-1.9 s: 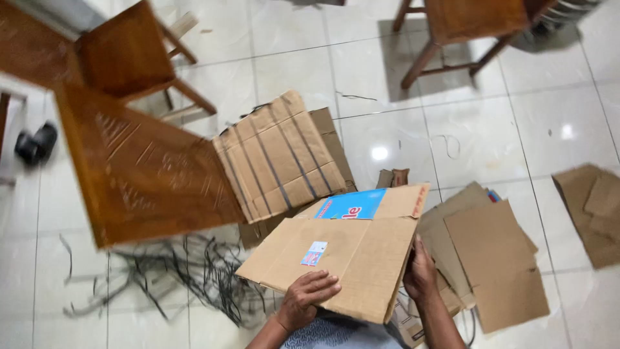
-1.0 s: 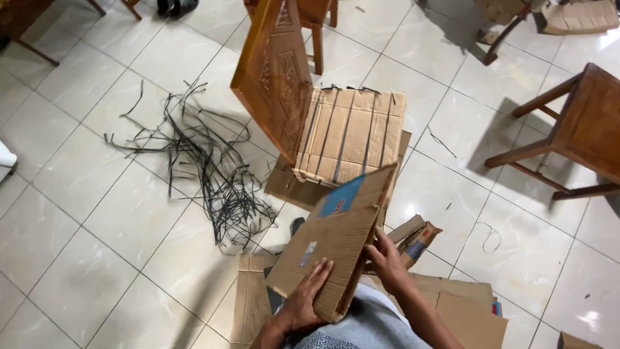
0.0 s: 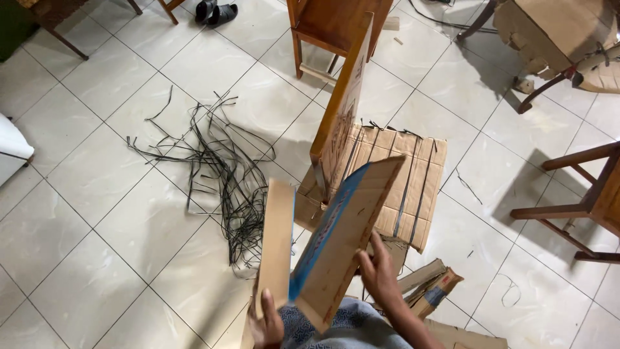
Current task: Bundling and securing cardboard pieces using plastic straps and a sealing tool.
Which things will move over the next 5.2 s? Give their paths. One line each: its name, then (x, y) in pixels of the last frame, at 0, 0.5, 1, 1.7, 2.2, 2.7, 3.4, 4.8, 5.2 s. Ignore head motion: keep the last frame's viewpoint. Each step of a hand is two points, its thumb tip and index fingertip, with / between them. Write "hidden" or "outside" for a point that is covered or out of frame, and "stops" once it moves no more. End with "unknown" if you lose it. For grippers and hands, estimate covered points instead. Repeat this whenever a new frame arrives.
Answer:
folded cardboard with blue print: (329, 242) (361, 115) (352, 105) (356, 98) (354, 104) (358, 105) (355, 107) (358, 101) hidden
left hand: (267, 295)/(264, 281) (311, 148)/(309, 127) (314, 145)/(321, 143) (315, 150)/(323, 153) (335, 166)/(325, 167) (341, 163)/(331, 156) (343, 175)/(328, 154) (394, 253)/(389, 250) (412, 237)/(408, 235)
right hand: (358, 251)/(362, 222) (367, 110)/(382, 93) (327, 152)/(334, 151) (341, 145)/(339, 138) (340, 148)/(336, 141) (351, 167)/(346, 171) (413, 286)/(404, 288) outside outside/(378, 348)

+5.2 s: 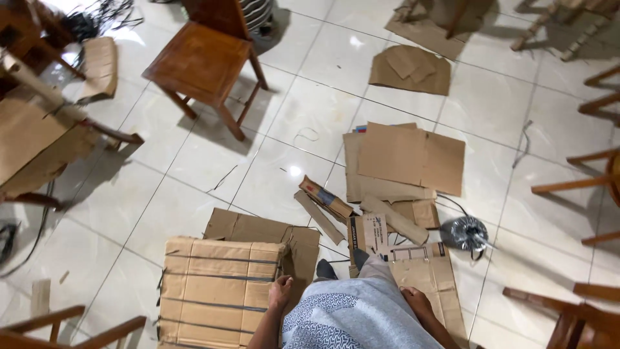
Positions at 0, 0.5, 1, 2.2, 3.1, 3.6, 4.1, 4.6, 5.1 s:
plain creased cardboard sheet: (411, 158) (411, 158) (411, 158) (411, 158) (411, 158) (411, 158) (407, 159) (376, 173) (368, 163)
left hand: (292, 278)/(291, 276) (296, 281)/(295, 279) (291, 281)/(289, 280) (345, 244)/(343, 243) (352, 215)/(350, 213) (350, 201)/(349, 200) (356, 197)/(356, 196) (366, 182)/(361, 191) (364, 188)/(359, 189)
right hand: (401, 288)/(401, 291) (397, 295)/(397, 300) (405, 298)/(405, 301) (442, 245)/(443, 247) (414, 212)/(412, 215) (410, 187)/(406, 190) (410, 184)/(409, 188) (376, 196)/(374, 201) (395, 182)/(402, 184)

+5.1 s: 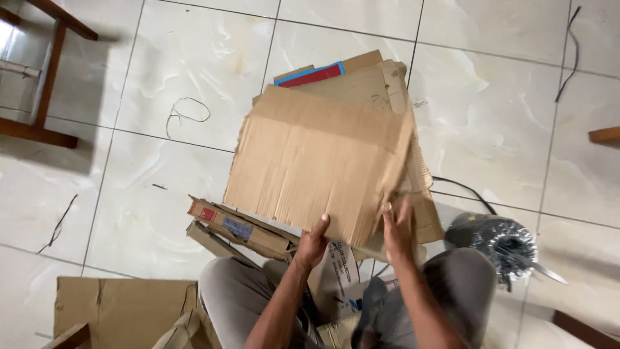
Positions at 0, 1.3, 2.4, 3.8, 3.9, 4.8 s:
plain creased cardboard sheet: (325, 165) outside hidden hidden hidden hidden
left hand: (327, 220)/(322, 208) outside unknown

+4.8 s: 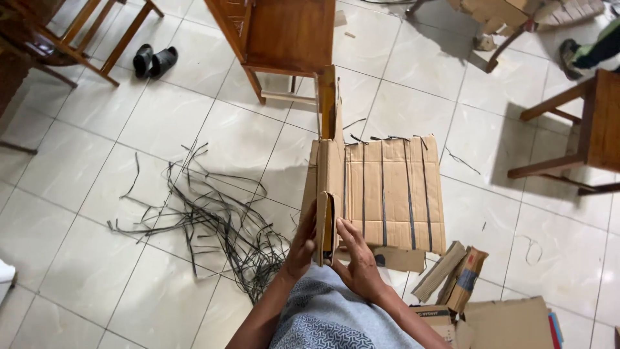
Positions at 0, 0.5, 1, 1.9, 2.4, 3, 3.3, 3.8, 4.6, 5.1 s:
plain creased cardboard sheet: (326, 194) (330, 188) (329, 189) (328, 187) (328, 187) (326, 192) (322, 185) (327, 170) stops
left hand: (313, 243)/(319, 201) (319, 227)/(324, 187) (360, 245)/(321, 197) (339, 242)/(329, 215) (341, 243)/(325, 210) (338, 253)/(313, 215) (331, 252)/(300, 218) (311, 276)/(292, 265) (330, 317)/(328, 314) (306, 328)/(305, 326)
right hand: (328, 258)/(337, 222) (327, 249)/(341, 209) (333, 251)/(340, 212) (334, 269)/(340, 242) (332, 272)/(337, 250) (336, 275)/(337, 255) (351, 277)/(355, 260) (391, 285)/(394, 275) (415, 263)/(416, 260) (389, 259)/(391, 255)

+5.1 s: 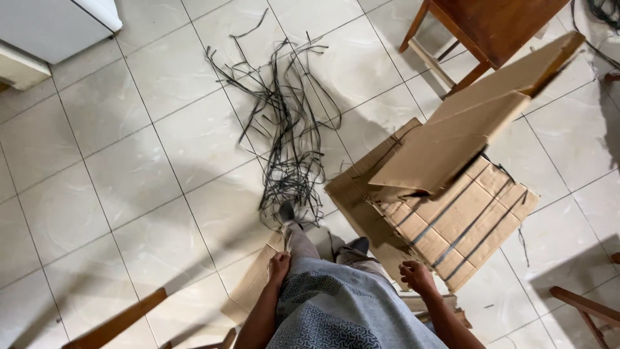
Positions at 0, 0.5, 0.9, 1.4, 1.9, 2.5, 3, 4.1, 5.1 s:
bunch of black plastic straps: hidden hidden hidden hidden hidden hidden (298, 133) (293, 134) (294, 120)
left hand: (290, 251)/(289, 250) (238, 209)/(239, 210) (236, 187)/(237, 188) (239, 180)/(239, 180) (226, 177)/(227, 178) (237, 198)/(234, 182) (247, 179)/(248, 176) (236, 195)/(234, 200) (243, 174)/(240, 176)
right hand: (400, 265)/(401, 264) (331, 242)/(335, 242) (322, 239)/(324, 241) (328, 225)/(331, 228) (310, 225)/(315, 228) (285, 187)/(293, 185) (292, 164)/(298, 162) (285, 146)/(288, 146) (293, 130)/(291, 131)

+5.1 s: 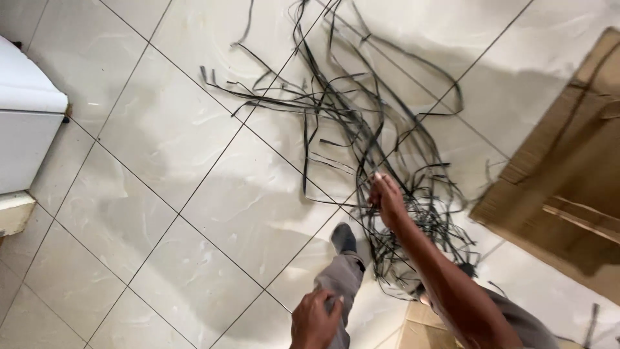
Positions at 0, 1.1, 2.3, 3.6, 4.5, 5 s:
bunch of black plastic straps: (370, 160) outside outside outside outside outside
left hand: (339, 301)/(333, 302) outside outside outside outside outside
right hand: (376, 178)/(372, 180) outside outside outside outside outside

